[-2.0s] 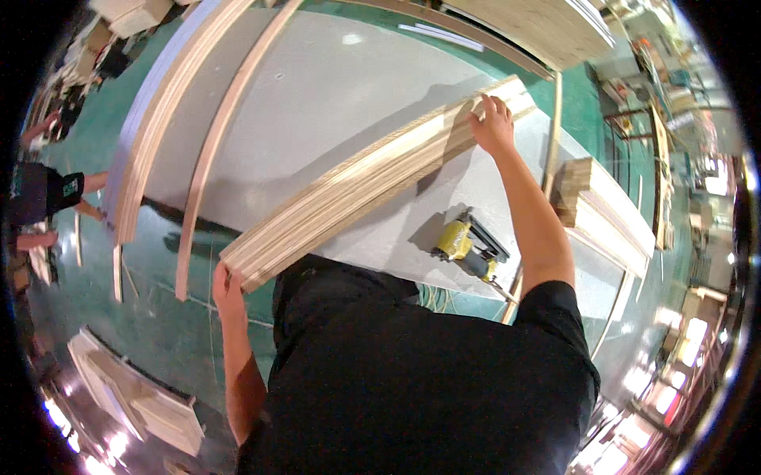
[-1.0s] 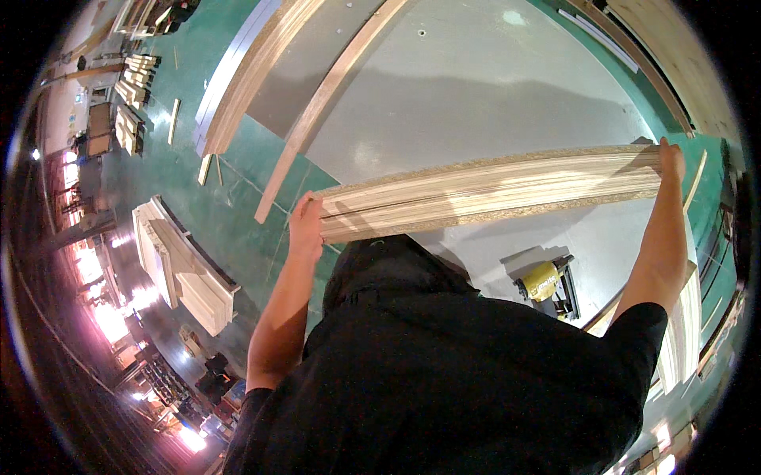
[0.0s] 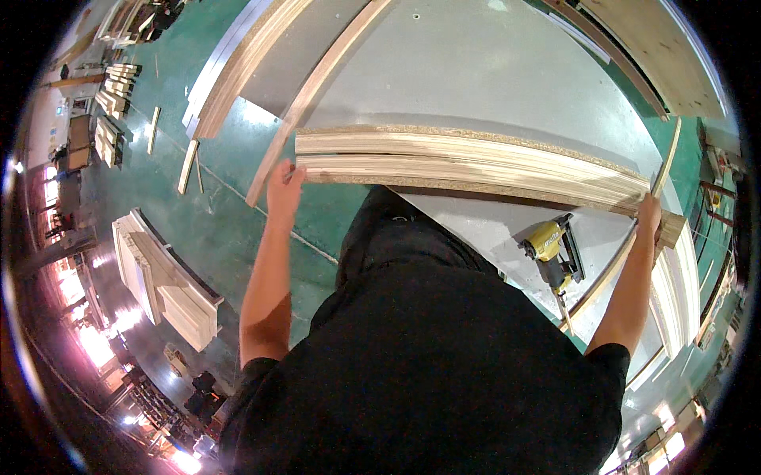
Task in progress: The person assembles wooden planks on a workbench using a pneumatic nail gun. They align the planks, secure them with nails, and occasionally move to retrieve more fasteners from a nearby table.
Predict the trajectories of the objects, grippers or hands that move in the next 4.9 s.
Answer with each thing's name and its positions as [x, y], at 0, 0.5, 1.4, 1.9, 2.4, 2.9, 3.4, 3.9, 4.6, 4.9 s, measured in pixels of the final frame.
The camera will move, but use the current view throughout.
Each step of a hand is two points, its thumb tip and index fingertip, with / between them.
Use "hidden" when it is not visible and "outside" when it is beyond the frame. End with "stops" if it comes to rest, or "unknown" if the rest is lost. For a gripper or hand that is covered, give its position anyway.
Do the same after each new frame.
bundle of long wooden planks: [476, 160] [478, 154] [502, 165] [489, 161] [486, 163] [485, 162] [475, 162] stops
yellow pneumatic nail gun: [554, 252] [554, 252] [554, 252] [554, 252] [554, 252] [554, 252] [554, 252] [554, 252] [510, 250] [405, 219]
left hand: [305, 166]/[296, 158] [306, 179]/[304, 173] [299, 172]/[297, 171] [292, 175]/[291, 177] [304, 170]/[303, 170] [306, 168]/[307, 170] [314, 185]/[288, 161] [336, 181]/[353, 127] [354, 181]/[366, 135] [357, 182]/[371, 137]
right hand: [645, 190]/[647, 198] [639, 215]/[642, 217] [638, 212]/[639, 211] [634, 210]/[636, 209] [644, 217]/[643, 218] [649, 215]/[649, 217] [611, 235]/[621, 224] [536, 276]/[563, 240] [513, 266]/[517, 243] [423, 235]/[418, 211]

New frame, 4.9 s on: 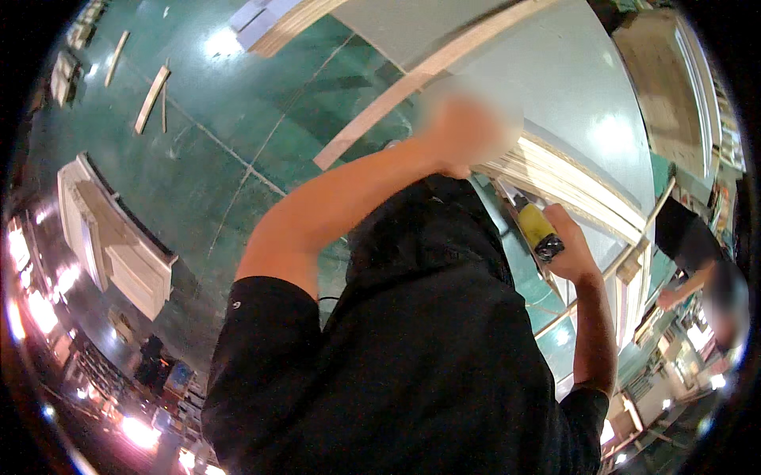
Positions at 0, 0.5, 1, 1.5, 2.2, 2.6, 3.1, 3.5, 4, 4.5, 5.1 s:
bundle of long wooden planks: [541, 172] [547, 168] [547, 162] [540, 156] [538, 155] [540, 165] [547, 174] [551, 173] [548, 172] [592, 190] [562, 174]
yellow pneumatic nail gun: [535, 228] [539, 203] [529, 188] [518, 186] [514, 187] [540, 212] [595, 252] [593, 255] [578, 258] stops
left hand: [464, 169]/[493, 129] [466, 167]/[495, 125] [465, 162]/[492, 126] [464, 159]/[494, 125] [466, 159]/[496, 123] [465, 165]/[493, 124] [469, 168]/[498, 128] [469, 170]/[497, 127] [465, 167]/[492, 125] [488, 127]/[498, 110] [484, 136]/[496, 122]
right hand: [541, 243]/[541, 222] [545, 218]/[542, 200] [536, 210]/[534, 182] [528, 206]/[525, 181] [525, 203]/[521, 182] [544, 224]/[542, 202] [585, 256]/[602, 247] [586, 260]/[602, 252] [613, 155]/[624, 124] [362, 88]/[353, 54] [376, 162]/[325, 106]

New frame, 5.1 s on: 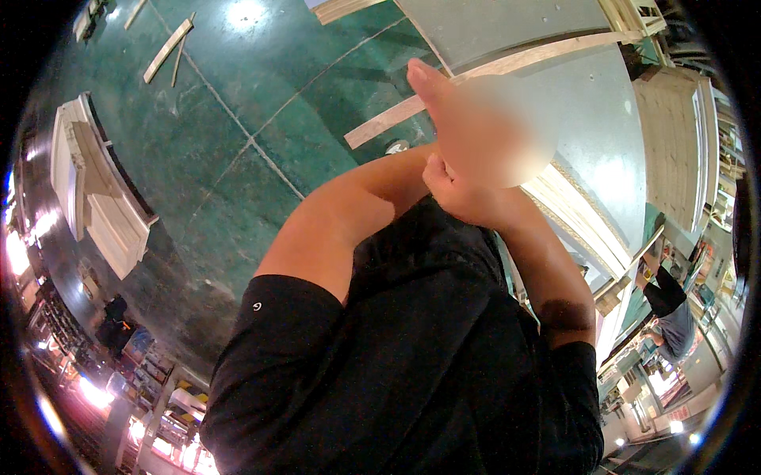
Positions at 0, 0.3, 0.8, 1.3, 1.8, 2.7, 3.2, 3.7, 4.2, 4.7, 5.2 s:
bundle of long wooden planks: [565, 204] [556, 198] [576, 212] [563, 214] [540, 202] [568, 217] [570, 215] [571, 216] [565, 209] [568, 206] [568, 201]
left hand: [508, 153]/[521, 143] [495, 160]/[516, 141] [488, 168]/[518, 135] [427, 98]/[420, 89] [436, 99]/[430, 95] [404, 75]/[399, 73] [408, 75]/[399, 73] [406, 78]/[403, 75] [471, 160]/[495, 103] [468, 173]/[514, 134] [481, 168]/[524, 132]
right hand: [431, 149]/[409, 81] [480, 200]/[480, 177] [584, 283]/[590, 279] [621, 264]/[623, 263] [618, 256]/[619, 254] [619, 250]/[615, 254] [620, 251]/[616, 254] [622, 252]/[622, 255] [562, 291]/[581, 283] [546, 296]/[574, 283] [556, 289]/[572, 276]

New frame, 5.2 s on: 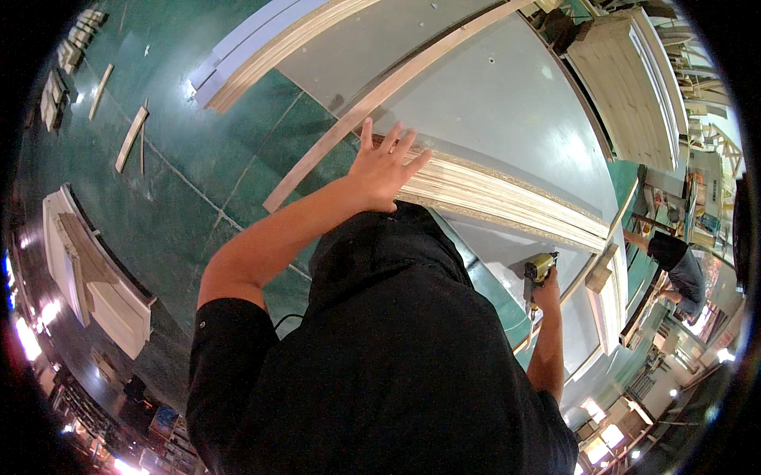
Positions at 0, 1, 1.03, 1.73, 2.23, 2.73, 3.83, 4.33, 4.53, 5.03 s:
bundle of long wooden planks: [493, 196] [481, 203] [479, 202] [493, 203] [484, 195] [494, 194] [479, 200] [479, 199] [469, 198] [501, 201]
yellow pneumatic nail gun: [539, 273] [538, 277] [538, 277] [538, 277] [538, 270] [544, 268] [453, 162] [452, 158] [465, 178] [472, 305]
left hand: [394, 195]/[423, 145] [319, 136]/[318, 134] [321, 137]/[318, 135] [377, 175]/[375, 119] [380, 204]/[418, 148] [386, 193]/[419, 146] [391, 196]/[413, 154] [392, 193]/[411, 156] stops
right hand: [533, 284]/[548, 264] [596, 224]/[595, 225] [596, 224]/[594, 225] [571, 255]/[577, 247] [525, 289]/[548, 270] [533, 276]/[550, 265] [470, 187]/[463, 165] [469, 184]/[465, 163] [478, 206]/[476, 182] [458, 315]/[467, 303]

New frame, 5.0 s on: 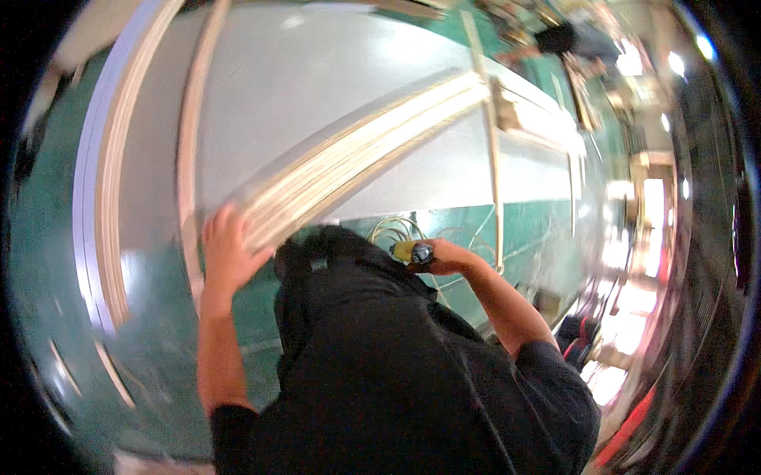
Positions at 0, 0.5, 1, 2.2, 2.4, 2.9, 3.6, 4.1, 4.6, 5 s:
bundle of long wooden planks: [354, 154] [478, 151] stops
yellow pneumatic nail gun: [413, 253] [466, 225] [470, 159] [480, 136] [489, 136] [481, 148] [471, 152] [461, 135] [452, 138] [454, 140]
left hand: [265, 250]/[243, 220] [377, 217]/[372, 202] [454, 193]/[444, 174] [458, 171]/[446, 166] [458, 186]/[452, 180] [458, 199]/[451, 193] [440, 151]/[443, 160] [437, 142]/[437, 148] [446, 146]/[429, 140] [447, 153]/[436, 137]
right hand: [412, 270]/[411, 252] [457, 242]/[456, 242] [478, 169]/[469, 168] [491, 143]/[482, 137] [498, 135]/[490, 133] [464, 145]/[459, 143] [462, 284]/[459, 282] [460, 318]/[456, 317] [454, 338]/[451, 338] [564, 318]/[563, 315]

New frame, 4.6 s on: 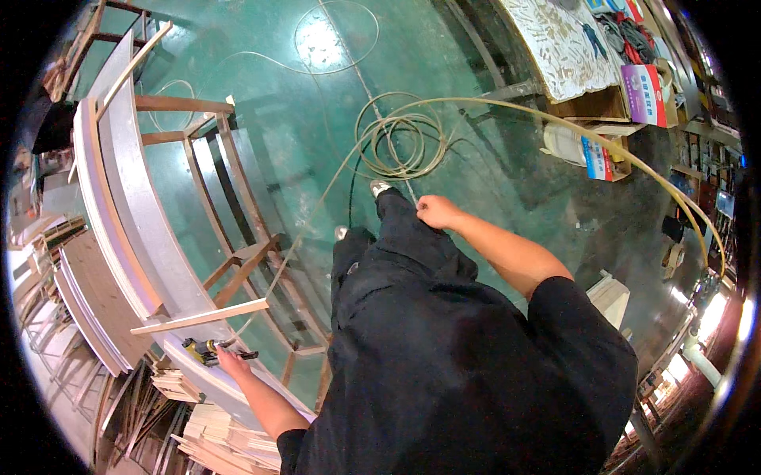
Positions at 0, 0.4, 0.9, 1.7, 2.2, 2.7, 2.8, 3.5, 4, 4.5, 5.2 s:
yellow pneumatic nail gun: [210, 351] [211, 356] [202, 349] [194, 344] [194, 344] [194, 344] [194, 344] hidden hidden hidden hidden
left hand: [217, 347]/[222, 346] [218, 333]/[216, 341] [223, 321]/[220, 329] [139, 149]/[131, 157] [175, 10]/[175, 13] outside/[156, 2] [146, 6]/[148, 9] [148, 14]/[152, 12] [135, 1]/[138, 2] outside outside
right hand: [418, 214]/[420, 211] [273, 241]/[267, 241] [50, 359]/[44, 341] unknown

